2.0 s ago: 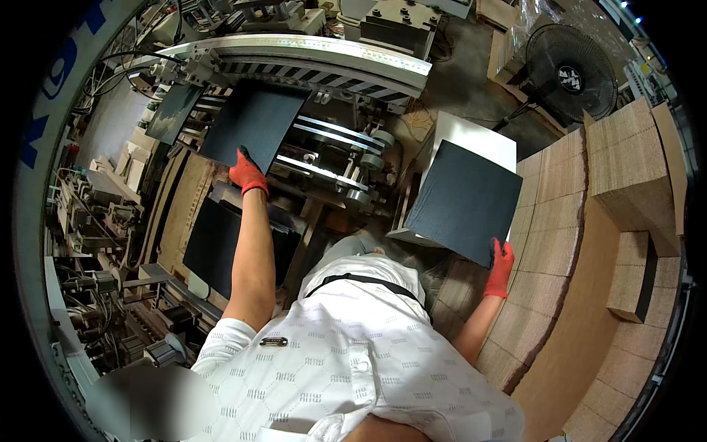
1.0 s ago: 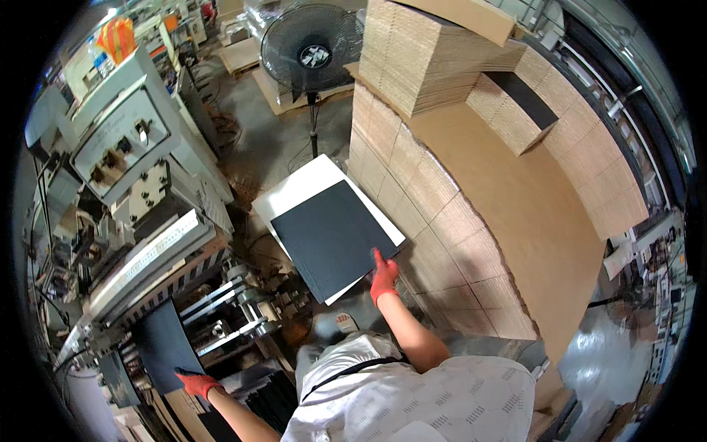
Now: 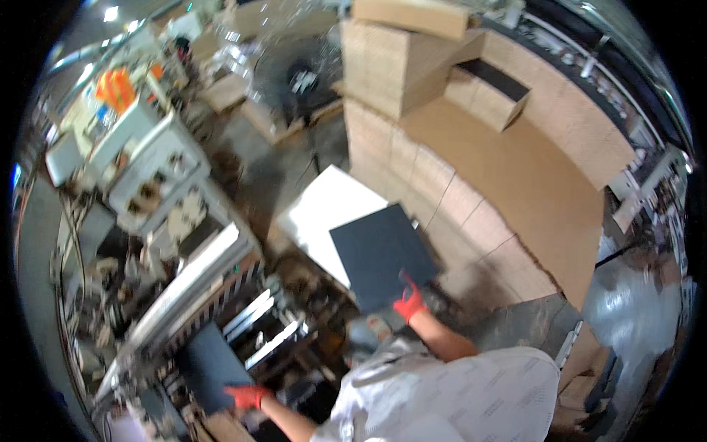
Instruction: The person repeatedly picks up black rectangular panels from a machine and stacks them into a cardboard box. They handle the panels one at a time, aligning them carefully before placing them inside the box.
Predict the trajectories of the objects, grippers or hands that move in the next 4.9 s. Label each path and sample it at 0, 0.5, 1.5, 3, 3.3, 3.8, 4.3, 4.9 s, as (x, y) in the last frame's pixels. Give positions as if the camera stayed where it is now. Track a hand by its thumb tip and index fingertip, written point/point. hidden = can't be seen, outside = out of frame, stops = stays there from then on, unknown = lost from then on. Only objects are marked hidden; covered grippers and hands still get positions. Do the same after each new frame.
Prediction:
black rectangular panel: (382, 256) (422, 252) (399, 250) (346, 254) stops
black rectangular panel: (292, 441) (292, 441) (292, 441) (292, 441) (292, 441) (301, 437) (295, 428) (307, 425)
left hand: (227, 382)/(238, 387) (224, 387)/(234, 389) (224, 385)/(238, 383) (230, 372)/(237, 374) (262, 404)/(264, 407) outside (342, 440)/(345, 437) (351, 431)/(349, 428)
right hand: (408, 276)/(400, 272) (438, 261)/(420, 251) (425, 252)/(410, 247) (280, 330)/(271, 317) (265, 357)/(256, 342) (268, 358)/(257, 343) (268, 357)/(255, 344) (259, 363)/(261, 361)

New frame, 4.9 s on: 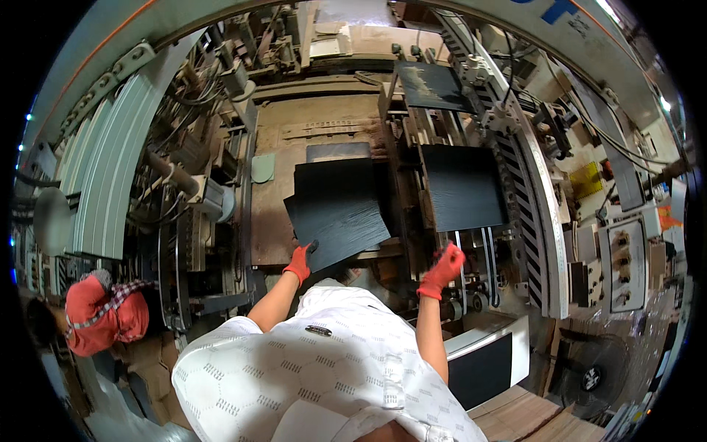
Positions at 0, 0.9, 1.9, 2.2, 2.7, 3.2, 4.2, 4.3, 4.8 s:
black rectangular panel: (464, 187) (450, 253) (469, 384) (473, 387) (483, 375) (483, 373) (492, 371) stops
black rectangular panel: (339, 212) (352, 204) (462, 186) (465, 187) (468, 191) (466, 193) (456, 187) stops
black rectangular panel: hidden hidden (348, 198) (348, 198) (348, 198) (348, 198) (332, 200) stops
left hand: (313, 249)/(313, 246) (332, 227)/(331, 217) (436, 190)/(432, 188) (436, 185)/(429, 185) (437, 184)/(430, 182) (436, 183)/(429, 184) (312, 234)/(296, 227) (313, 232)/(298, 225) (331, 235)/(326, 241)
right hand: (449, 242)/(447, 242) (446, 294)/(448, 285) (420, 419)/(437, 415) (454, 415)/(457, 413) (470, 396)/(474, 407) (470, 397)/(473, 407) (455, 214)/(455, 213) (455, 214)/(454, 214) (463, 213)/(463, 209)

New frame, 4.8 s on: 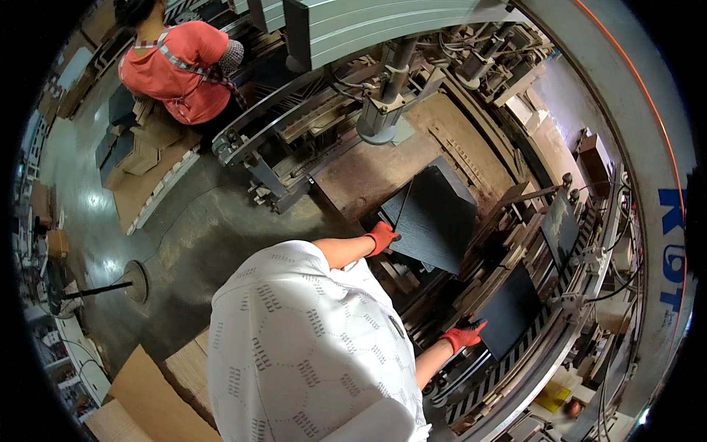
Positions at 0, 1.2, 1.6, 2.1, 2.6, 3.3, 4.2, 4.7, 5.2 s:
black rectangular panel: (508, 311) (413, 401) (348, 437) (347, 435) (357, 428) stops
black rectangular panel: (434, 219) (492, 309) (503, 313) (505, 307) (503, 304) (504, 301) (504, 308) (505, 304) (476, 328)
black rectangular panel: hidden (435, 222) (435, 222) (435, 222) (435, 222) (435, 222) (443, 246) (436, 242) (437, 235)
left hand: (399, 235)/(391, 233) (477, 298)/(474, 291) (495, 299)/(493, 291) (498, 293)/(497, 287) (497, 294)/(494, 290) (429, 266)/(424, 256) (448, 294)/(447, 288) (451, 284)/(452, 280) (445, 245)/(448, 243)
right hand: (485, 329)/(485, 325) (347, 419)/(352, 416) (285, 413)/(289, 427) (302, 439)/outside (315, 434)/outside (391, 422)/(396, 428) (481, 319)/(471, 316) (482, 318)/(475, 325) (450, 355)/(448, 354)

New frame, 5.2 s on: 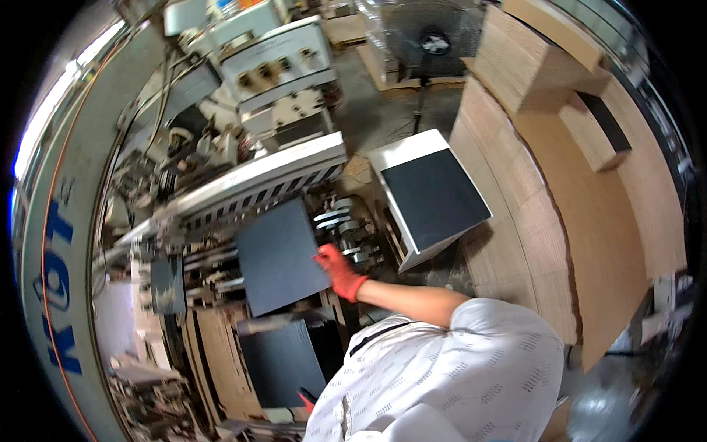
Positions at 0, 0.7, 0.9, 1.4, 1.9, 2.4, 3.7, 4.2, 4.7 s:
black rectangular panel: (281, 256) (422, 210) (449, 207) (459, 200) (441, 196) (441, 195) hidden (407, 201) (407, 201)
black rectangular panel: (283, 362) (251, 266) (250, 260) (246, 257) (244, 256) (247, 260) (244, 262) (242, 264) (249, 269)
black rectangular panel: hidden (278, 365) (278, 365) (278, 365) (278, 365) (278, 365) (283, 365) (295, 364) (295, 371)
left hand: (279, 361)/(276, 359) (259, 286)/(256, 290) (255, 280)/(252, 284) (249, 276)/(247, 279) (247, 279)/(247, 283) (247, 280)/(248, 282) (316, 375)/(318, 385) (335, 376)/(338, 377) (321, 386)/(319, 384)
right hand: (314, 260)/(317, 258) (480, 250)/(477, 234) (503, 251)/(502, 236) (515, 205)/(510, 197) (480, 193)/(485, 181) (480, 194)/(487, 186) (268, 256)/(273, 248) (271, 259)/(276, 253) (287, 263)/(283, 254)

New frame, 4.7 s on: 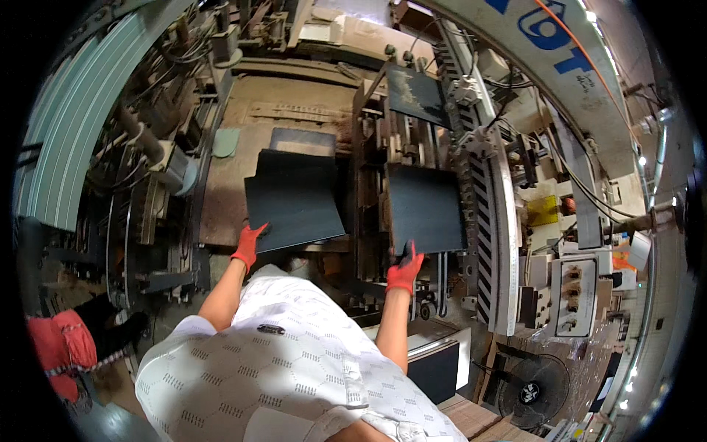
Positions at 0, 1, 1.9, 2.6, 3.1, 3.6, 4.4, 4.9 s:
black rectangular panel: (426, 210) (423, 367) (419, 384) (419, 380) (427, 386) stops
black rectangular panel: (294, 207) (427, 199) (430, 200) (426, 199) (429, 202) (427, 200) (416, 230) (418, 326)
black rectangular panel: (293, 161) (293, 161) (293, 161) (293, 161) (293, 161) (298, 190) (294, 225) (365, 204)
left hand: (267, 225)/(267, 222) (404, 205)/(397, 203) (408, 197)/(404, 194) (408, 200)/(402, 200) (395, 216)/(388, 214) (275, 221)/(253, 217) (269, 240)/(268, 235) (332, 211)/(329, 205)
right hand: (415, 245)/(421, 240) (385, 422)/(400, 419) (403, 417)/(412, 419) (409, 415)/(416, 421) (443, 342)/(443, 336) (426, 234)/(417, 230) (413, 270)/(410, 263) (402, 379)/(403, 369)

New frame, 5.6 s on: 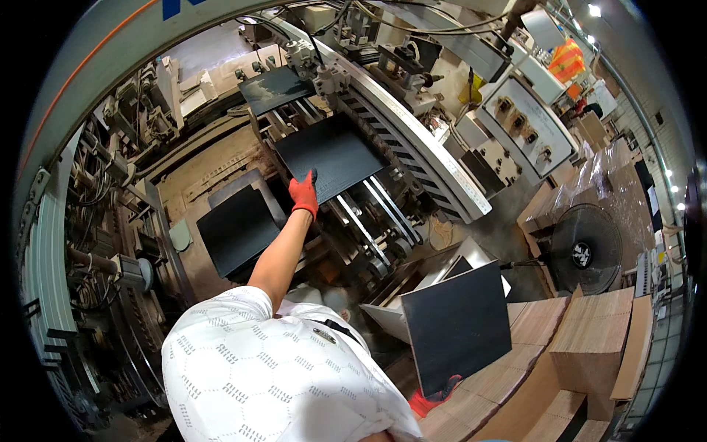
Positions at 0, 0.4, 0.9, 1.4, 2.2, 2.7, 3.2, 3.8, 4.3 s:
black rectangular panel: (458, 326) (469, 341) (458, 314) (454, 313) (453, 308) stops
black rectangular panel: (329, 158) (326, 155) (330, 159) (329, 156) (329, 156) (334, 159) (378, 251) (447, 327) (457, 334)
black rectangular panel: (237, 230) (237, 230) (237, 230) (237, 230) (239, 231) (245, 240) (282, 185) (331, 159) (331, 155)
left hand: (312, 171)/(305, 172) (308, 168)/(305, 169) (312, 166)/(305, 167) (258, 243)/(249, 251) (246, 272)/(246, 276) (239, 275)/(237, 271) (259, 219)/(258, 214) (317, 178)/(310, 176) (315, 172)/(313, 170)
right hand: (440, 388)/(450, 381) (464, 392)/(465, 381) (470, 346)/(479, 345) (480, 327)/(489, 328) (339, 182)/(335, 186) (340, 193)/(342, 189) (403, 320)/(411, 309) (412, 393)/(429, 395) (449, 391)/(463, 385)

